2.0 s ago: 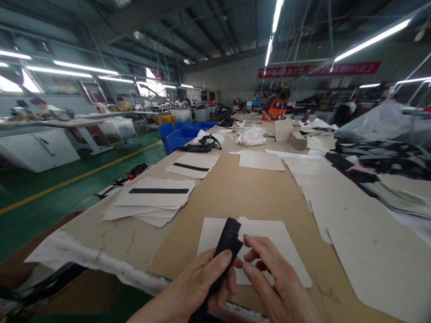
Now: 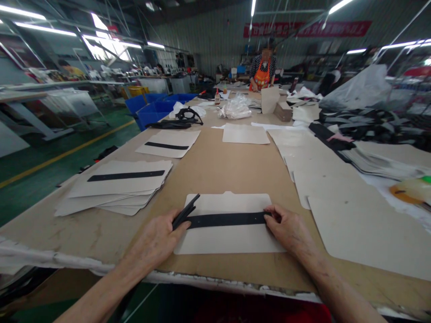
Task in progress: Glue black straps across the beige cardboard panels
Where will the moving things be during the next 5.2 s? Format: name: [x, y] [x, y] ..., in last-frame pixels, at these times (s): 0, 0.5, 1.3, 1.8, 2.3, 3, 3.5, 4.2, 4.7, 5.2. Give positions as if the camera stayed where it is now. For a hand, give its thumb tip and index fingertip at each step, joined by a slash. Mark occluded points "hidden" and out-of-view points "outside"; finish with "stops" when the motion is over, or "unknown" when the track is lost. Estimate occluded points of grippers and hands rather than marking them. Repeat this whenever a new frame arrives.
bundle of black straps: [177, 221] [179, 219] [180, 216] [180, 216] [180, 215] [177, 219] [171, 227] [177, 223] [181, 219] [182, 218]
left hand: [187, 219]/[188, 212] [188, 217]/[186, 216] [188, 215]/[187, 214] [189, 215]/[186, 216] [188, 215]/[187, 213] [188, 217]/[186, 219] [183, 223]/[181, 222] [187, 219]/[184, 221] stops
right hand: [268, 216]/[264, 214] [272, 214]/[267, 209] [270, 215]/[266, 211] [270, 214]/[266, 210] [271, 214]/[267, 209] [271, 217]/[269, 221] [270, 220]/[270, 229] [269, 216]/[267, 216] stops

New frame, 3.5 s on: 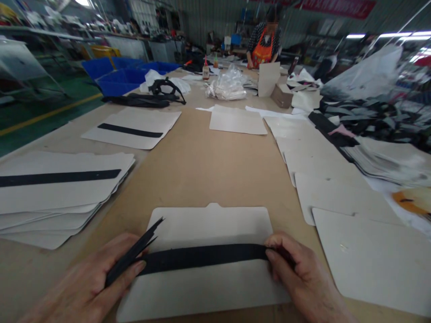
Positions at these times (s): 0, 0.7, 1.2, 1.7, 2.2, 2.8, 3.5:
bundle of black straps: [121, 266] [133, 257] [139, 250] [140, 250] [113, 322] [145, 245] [146, 241]
black strap: [205, 255] [208, 247] [209, 246] [209, 247] [217, 261] [216, 248] [215, 246]
left hand: [142, 258]/[142, 250] [150, 250]/[148, 247] [153, 247]/[149, 247] [152, 248]/[147, 250] [135, 309]/[135, 315] [153, 253]/[152, 249] [156, 246]/[151, 243]
right hand: [268, 250]/[268, 261] [266, 241]/[264, 239] [268, 241]/[265, 238] [268, 241]/[263, 236] [263, 251]/[257, 245] [264, 251]/[260, 242] [265, 250]/[261, 242]

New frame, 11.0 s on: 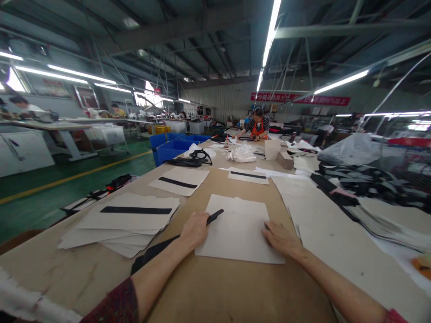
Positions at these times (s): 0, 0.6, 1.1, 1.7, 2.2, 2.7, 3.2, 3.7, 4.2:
bundle of black straps: [178, 239] [125, 308] outside outside outside [151, 308] [158, 299] outside [163, 289]
beige cardboard panel: [238, 235] [222, 322] outside stops
black strap: hidden hidden hidden hidden outside [223, 319] [221, 315] outside [224, 316]
left hand: [207, 223]/[210, 222] [172, 287]/[186, 273] outside outside outside [174, 305]/[172, 293] [177, 298]/[176, 284] outside [175, 299]/[176, 298]
right hand: [265, 229]/[265, 224] outside/[276, 297] outside/[237, 316] outside outside outside/[279, 322] outside/[277, 321] outside outside

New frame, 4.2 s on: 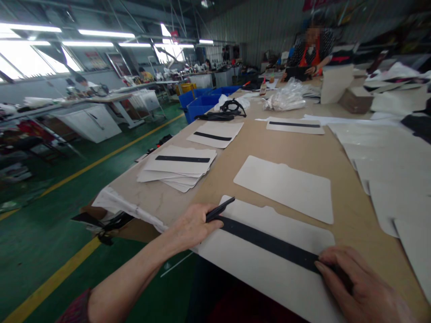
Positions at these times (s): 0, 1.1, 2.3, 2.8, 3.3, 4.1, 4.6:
bundle of black straps: [211, 214] [217, 213] [196, 241] hidden hidden [251, 130] [241, 135]
beige cardboard panel: [267, 252] [267, 252] [267, 244] [283, 186] [296, 135] [292, 122] [293, 125]
black strap: [266, 241] [269, 243] [265, 241] [279, 184] [292, 133] [289, 123] [294, 124]
left hand: [222, 222]/[223, 222] [223, 223]/[221, 221] [222, 251]/[235, 230] unknown
right hand: [319, 266]/[322, 264] [320, 267]/[323, 263] [319, 285]/[301, 262] unknown

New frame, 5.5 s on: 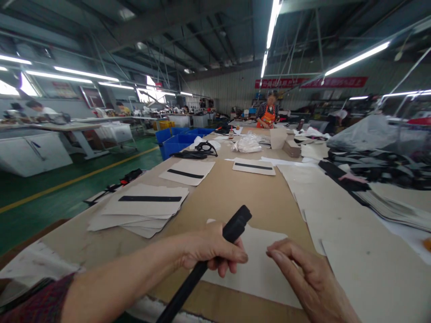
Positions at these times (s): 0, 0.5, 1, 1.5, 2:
bundle of black straps: [205, 262] [231, 282] [239, 284] [240, 289] [224, 287]
left hand: [249, 262]/[242, 260] [270, 286]/[260, 277] [277, 285]/[265, 277] [280, 283]/[266, 280] [252, 316]/[247, 301]
right hand: [275, 257]/[271, 261] [260, 271]/[249, 244] [265, 272]/[257, 244] [271, 275]/[263, 252] [292, 287]/[291, 300]

